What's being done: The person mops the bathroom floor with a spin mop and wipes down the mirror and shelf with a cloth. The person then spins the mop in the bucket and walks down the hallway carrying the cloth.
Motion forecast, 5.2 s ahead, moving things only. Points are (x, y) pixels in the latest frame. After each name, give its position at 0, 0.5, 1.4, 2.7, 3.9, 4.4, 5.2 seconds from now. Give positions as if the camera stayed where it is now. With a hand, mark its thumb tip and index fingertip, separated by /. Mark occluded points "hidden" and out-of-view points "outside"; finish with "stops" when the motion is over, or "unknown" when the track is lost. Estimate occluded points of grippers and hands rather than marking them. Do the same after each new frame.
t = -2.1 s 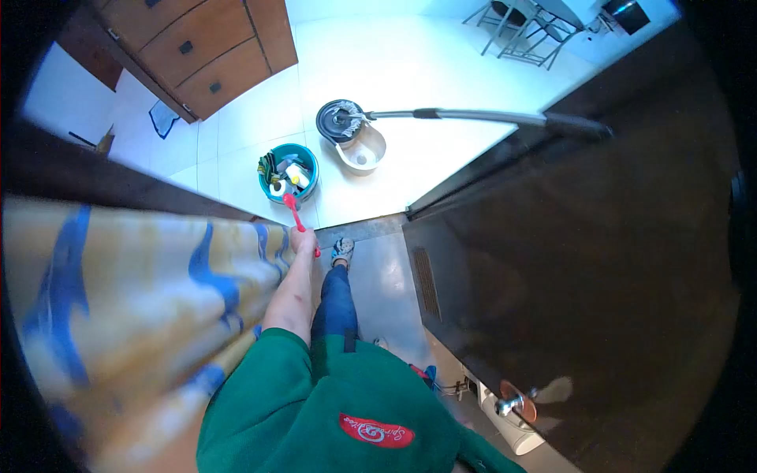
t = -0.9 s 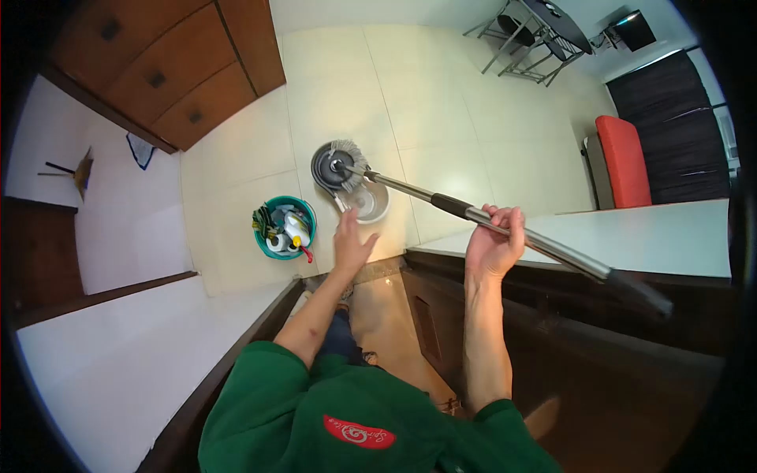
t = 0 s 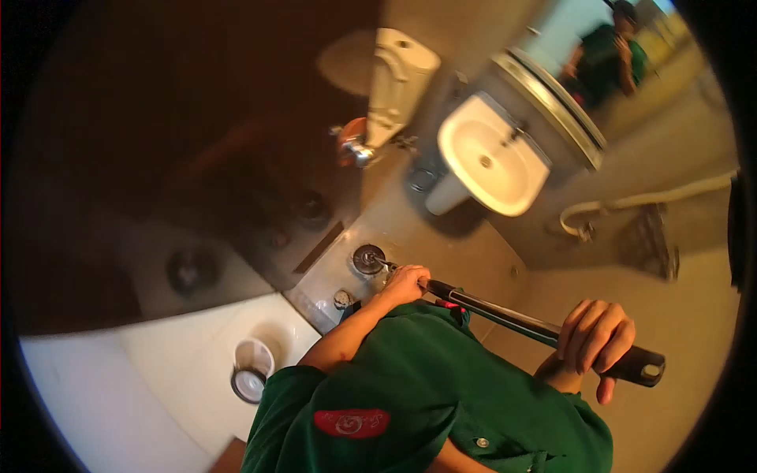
spin mop with steel handle: (445, 292) (443, 285) (494, 276) (436, 240) (406, 238) (328, 226) (354, 244)
dark brown door with round knob: (225, 166) (225, 166) (225, 166) (214, 384) (241, 403) stops
left hand: (424, 286)/(424, 282) (453, 324)/(456, 318) (506, 306)/(511, 296) (418, 375)/(396, 382) (443, 258)/(440, 252) (355, 238)/(351, 231) (382, 255)/(378, 247)
right hand: (599, 403)/(600, 367) (493, 385)/(503, 367) (563, 350)/(561, 337) (498, 271)/(487, 260) (495, 278)/(487, 266) (406, 252)/(399, 240) (448, 268)/(440, 253)

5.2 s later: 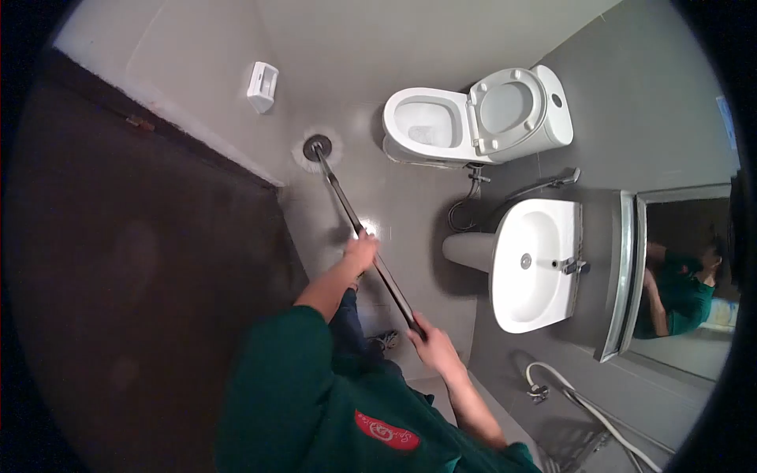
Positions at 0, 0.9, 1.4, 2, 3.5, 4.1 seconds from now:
spin mop with steel handle: (356, 225) (440, 365) (453, 367) (460, 328) (467, 416) (485, 407)
dark brown door with round knob: (142, 272) (142, 272) (132, 293) (357, 188) stops
left hand: (370, 256)/(374, 246) (424, 380)/(430, 362) (293, 381)/(272, 374) (429, 350)/(434, 326) (433, 419)/(438, 416) (448, 407)/(452, 406)
right hand: (411, 333)/(417, 312) (473, 425)/(477, 409) (471, 431)/(476, 417) (456, 404)/(461, 393) outside outside

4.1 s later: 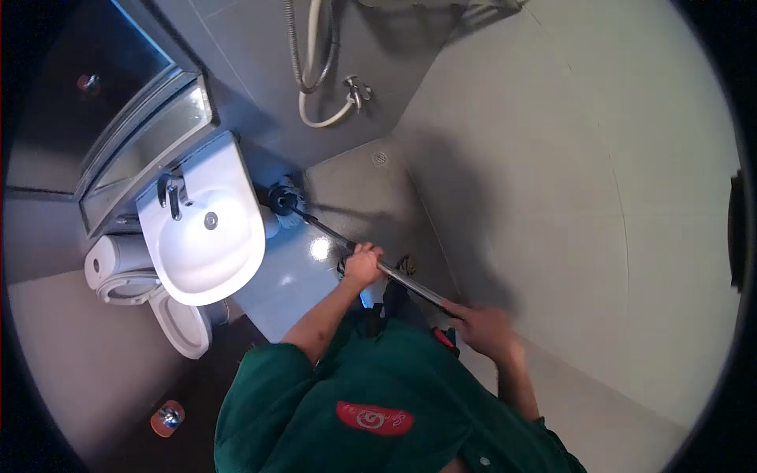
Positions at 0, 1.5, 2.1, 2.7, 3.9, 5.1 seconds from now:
spin mop with steel handle: (351, 246) (468, 279) (425, 269) (424, 239) (407, 282) (427, 365)
left hand: (380, 265)/(382, 255) (466, 311)/(468, 305) (405, 297)/(412, 295) (405, 262)/(409, 260) (386, 308)/(390, 306) (399, 374)/(405, 376)
right hand: (456, 323)/(450, 305) (546, 401)/(556, 383) (433, 387)/(444, 370) (435, 358)/(449, 340) (427, 411)/(441, 388) (381, 456)/(399, 450)

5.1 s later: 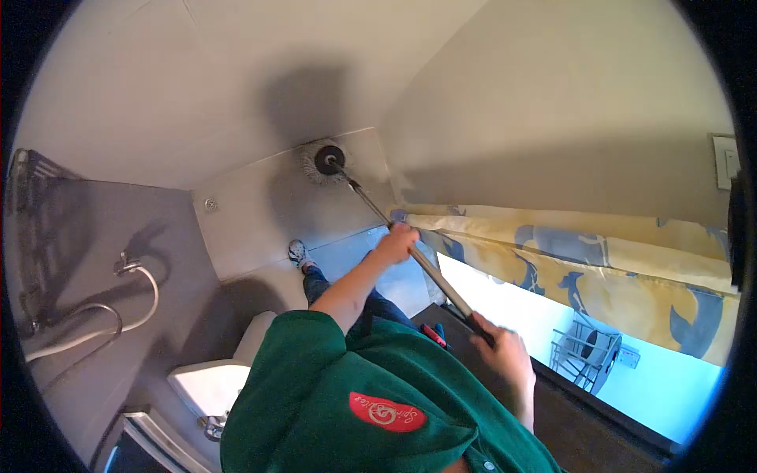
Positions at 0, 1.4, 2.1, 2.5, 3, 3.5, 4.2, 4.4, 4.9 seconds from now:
spin mop with steel handle: (393, 228) (444, 313) (425, 334) (398, 340) (387, 321) (391, 309) (263, 307) (317, 321) (542, 397)
left hand: (409, 250)/(413, 243) (470, 325)/(468, 321) (448, 342)/(449, 335) (427, 348)/(426, 341) (414, 326)/(414, 323) (422, 329)/(421, 323) (283, 295)/(281, 290) (345, 319)/(345, 310) (640, 422)/(667, 408)
right hand: (476, 340)/(479, 313) (544, 399)/(545, 377) (522, 411)/(523, 390) (500, 425)/(497, 405) (487, 406)/(484, 385) (485, 416)/(487, 387) (366, 367)/(339, 350) (435, 387)/(422, 366) (563, 397)/(570, 387)

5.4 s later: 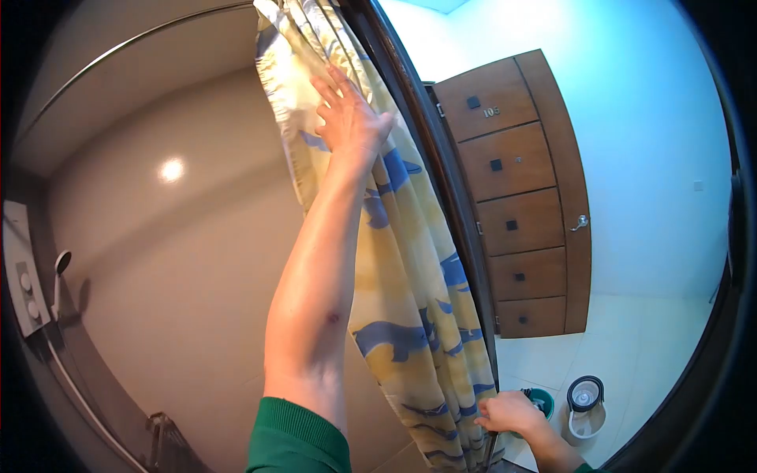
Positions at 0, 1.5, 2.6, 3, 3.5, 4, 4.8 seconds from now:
spin mop with steel handle: (491, 447) (465, 468) (612, 322) (612, 314) (616, 292) (613, 280) (602, 312)
yellow shower curtain with blue dolphins: (396, 236) outside outside outside outside outside hidden
left hand: (389, 115)/(329, 69) outside (628, 349)/(622, 349) (622, 349)/(621, 345) (623, 326)/(623, 323) (622, 321)/(620, 313) (588, 367)/(592, 370)
right hand: (477, 423)/(486, 413) (512, 445)/(518, 451) (642, 285)/(650, 289) (639, 256)/(646, 261) (651, 218)/(656, 221) (634, 214)/(632, 207) (597, 224)/(600, 223)

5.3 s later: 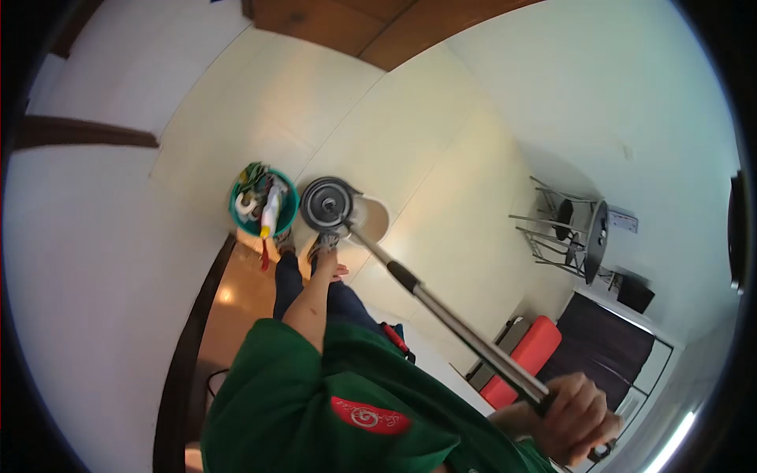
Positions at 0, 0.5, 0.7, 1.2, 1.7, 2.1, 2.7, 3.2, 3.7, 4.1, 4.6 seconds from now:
spin mop with steel handle: (403, 277) (425, 311) (375, 276) (396, 305) (383, 293) (385, 275) (359, 274) (336, 262) (395, 155) (409, 189) (524, 447)
white spin-mop bucket with gray wringer: (345, 212) (345, 212) (345, 212) (345, 212) (345, 212) (345, 212) (345, 212) (262, 213) (296, 137) (339, 219) outside
left hand: (338, 247)/(334, 253) (537, 345)/(535, 344) (421, 278)/(410, 280) (466, 297)/(469, 296) (454, 279)/(447, 280) (411, 258)/(408, 260) (375, 257)/(360, 250) (356, 236)/(343, 219) (274, 303)/(258, 307) (343, 313)/(338, 314) (289, 270)/(280, 267)
right hand: (579, 453)/(587, 443) (658, 423)/(653, 413) (448, 318)/(450, 324) (572, 417)/(579, 414) (589, 373)/(595, 367) (507, 329)/(507, 332) (395, 317)/(393, 318) (388, 366)/(382, 377) (434, 163)/(435, 158) (429, 172)/(418, 156) unknown

